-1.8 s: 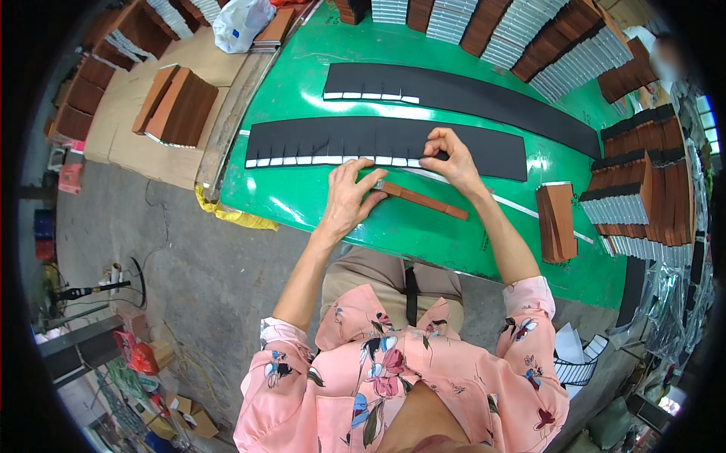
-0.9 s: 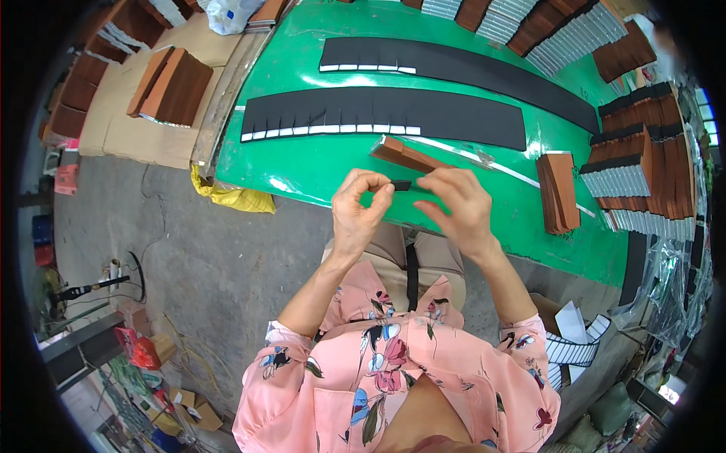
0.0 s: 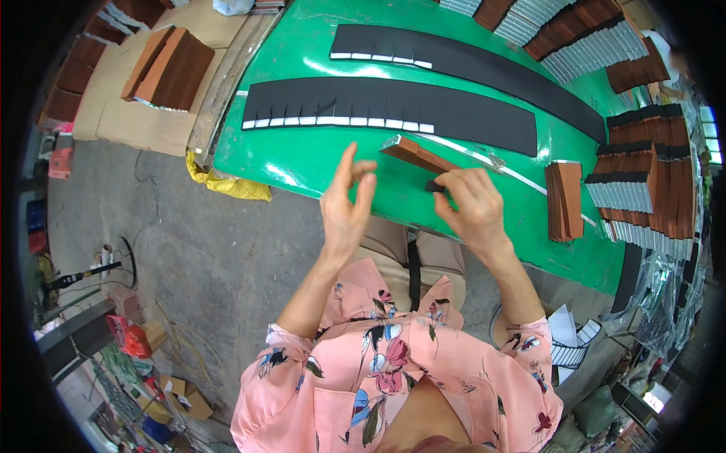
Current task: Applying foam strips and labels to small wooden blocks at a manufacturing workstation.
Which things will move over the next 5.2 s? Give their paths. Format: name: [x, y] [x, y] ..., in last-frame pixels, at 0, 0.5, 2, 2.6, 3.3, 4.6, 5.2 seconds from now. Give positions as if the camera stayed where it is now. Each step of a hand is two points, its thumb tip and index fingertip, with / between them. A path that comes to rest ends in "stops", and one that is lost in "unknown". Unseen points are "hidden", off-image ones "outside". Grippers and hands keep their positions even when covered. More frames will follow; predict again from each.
small black foam pad: [436, 187] [425, 167] [408, 160] [408, 160] [407, 160] [408, 161] [406, 170]
left hand: [374, 179]/[356, 147] [402, 167]/[400, 150] unknown
right hand: [445, 192]/[444, 182] [430, 181]/[433, 164] [418, 170]/[418, 155] [418, 170]/[417, 155] [418, 170]/[416, 153] [442, 170]/[437, 149] [460, 74]/[433, 64]

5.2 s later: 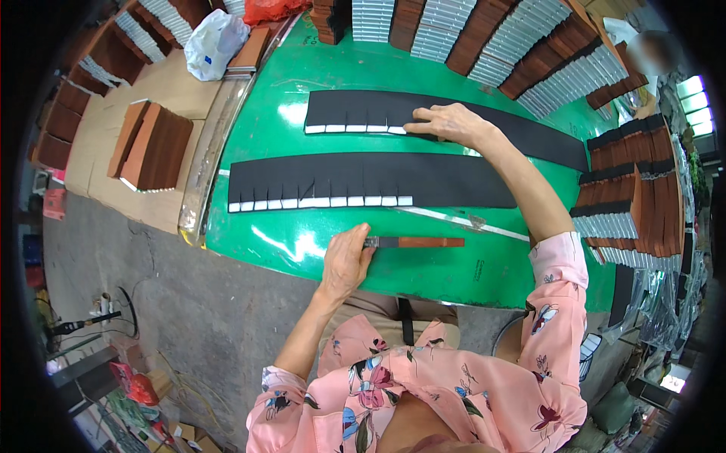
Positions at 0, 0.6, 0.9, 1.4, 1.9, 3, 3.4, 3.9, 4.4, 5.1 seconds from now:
brown wedge-shaped wooden block: [416, 242] [415, 241] [414, 243] [415, 242] [414, 240] [400, 242] [404, 241] [401, 245] stops
small black foam pad: [388, 242] [387, 248] [387, 249] [387, 242] [385, 238] [368, 232] [370, 229] [373, 240] stops
small black foam pad: hidden hidden [422, 132] [415, 136] [423, 138] [481, 248] [458, 249] [447, 249] stops
left hand: [367, 250]/[365, 225] [363, 253]/[366, 230] [363, 253]/[367, 235] [367, 249]/[366, 232] [368, 245]/[367, 230] [353, 242]/[351, 229] [357, 242]/[351, 229] stops
right hand: [435, 130]/[408, 124] [429, 132]/[414, 128] [426, 139]/[421, 126] [417, 152]/[415, 127] [416, 148]/[418, 133] [473, 257]/[476, 238] [452, 259]/[458, 243] [445, 260]/[450, 244] [444, 260]/[447, 244] [440, 260]/[445, 240]

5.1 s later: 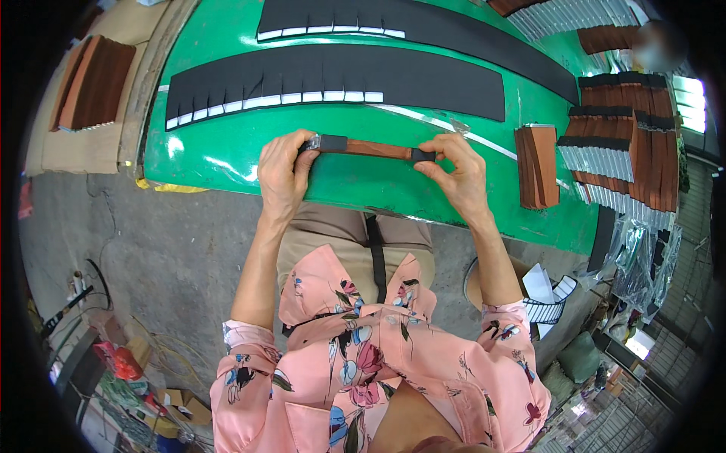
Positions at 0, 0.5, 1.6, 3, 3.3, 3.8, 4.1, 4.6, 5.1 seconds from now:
brown wedge-shaped wooden block: [369, 148] [370, 148] [476, 161] [546, 164] stops
brown wedge-shaped wooden block: hidden hidden hidden hidden [67, 86] [388, 164] [404, 171] [408, 167] [409, 158]
small black foam pad: [423, 155] [417, 153] [537, 198] hidden hidden hidden hidden hidden hidden
left hand: [317, 151]/[310, 135] [316, 150]/[311, 136] [420, 154]/[424, 124] unknown
right hand: [417, 169]/[424, 144] [428, 180]/[424, 154] [531, 211]/[532, 194] [528, 204]/[526, 200] [406, 174]/[397, 153] [420, 166]/[397, 150] [430, 158]/[419, 146] [411, 105]/[384, 95] [410, 108]/[383, 96]

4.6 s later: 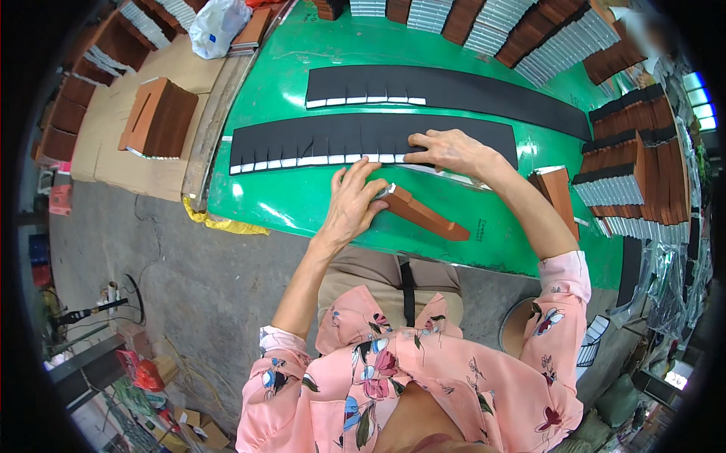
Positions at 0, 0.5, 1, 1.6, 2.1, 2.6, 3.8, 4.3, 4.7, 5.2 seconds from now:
brown wedge-shaped wooden block: [423, 214] [425, 207] [424, 211] [425, 213] [424, 212] [419, 204] [419, 204] [434, 201] [416, 209] [408, 205]
small black foam pad: hidden hidden [426, 160] [424, 162] [437, 161] [444, 167] [434, 217] [488, 215] [443, 214] [402, 203]
left hand: [383, 204]/[383, 184] [385, 206]/[386, 185] [385, 203]/[386, 180] [385, 203]/[386, 180] [384, 203]/[385, 180] [391, 208]/[380, 177] [411, 231]/[393, 197] [387, 192]/[384, 171] [395, 207]/[396, 188] [401, 210]/[400, 193]
right hand: [434, 162]/[410, 156] [433, 165]/[410, 156] [432, 169]/[420, 157] [426, 172]/[421, 157] [425, 171]/[430, 156] [438, 174]/[445, 167] [445, 223]/[443, 214] [480, 222]/[481, 208] [448, 222]/[453, 203] [415, 216]/[416, 199]

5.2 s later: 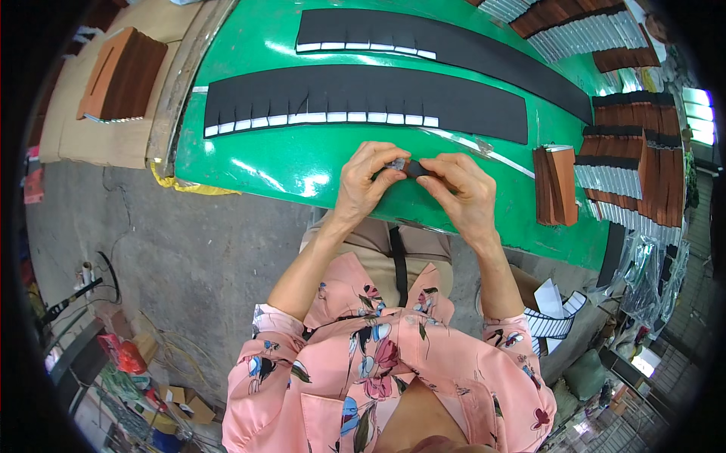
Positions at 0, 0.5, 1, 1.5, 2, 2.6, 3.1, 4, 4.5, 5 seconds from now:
brown wedge-shaped wooden block: [422, 171] [421, 169] [421, 170] [421, 170] [413, 170] [435, 179] stops
small black foam pad: hidden hidden hidden hidden hidden hidden hidden [450, 61] [451, 65] [468, 57]
left hand: [404, 173]/[405, 154] [403, 174]/[404, 155] [402, 174]/[404, 155] [403, 173]/[404, 154] [398, 171]/[400, 154] [380, 171]/[380, 138] [383, 78]/[387, 56] [385, 70]/[388, 52] stops

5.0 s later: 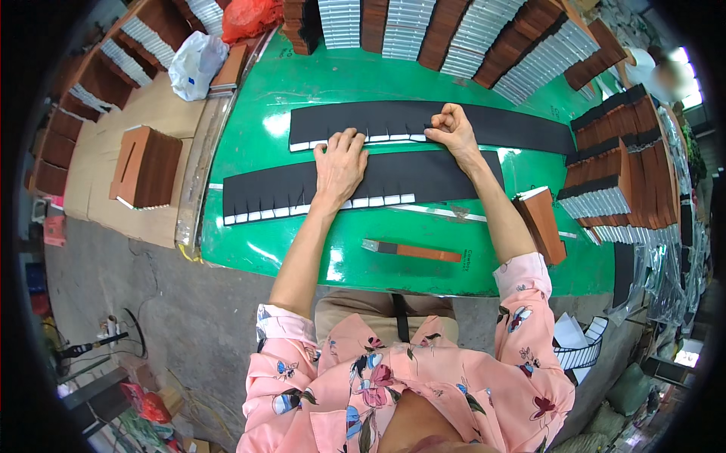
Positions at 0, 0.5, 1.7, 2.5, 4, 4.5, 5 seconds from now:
brown wedge-shaped wooden block: [413, 251] [413, 251] [413, 251] [411, 247] [425, 257] [547, 212] [554, 220]
small black foam pad: [387, 248] [387, 248] [387, 248] [382, 244] [410, 245] hidden hidden
small black foam pad: [433, 128] [422, 221] [463, 258] hidden [469, 259] hidden hidden
left hand: [362, 152]/[362, 135] [404, 225]/[409, 213] [372, 251]/[360, 219] [379, 249]/[374, 231] [393, 254]/[389, 235] [398, 257]/[403, 243] [260, 258]/[260, 248]
right hand: [425, 134]/[438, 116] [429, 226]/[437, 197] [466, 268]/[471, 256] unknown

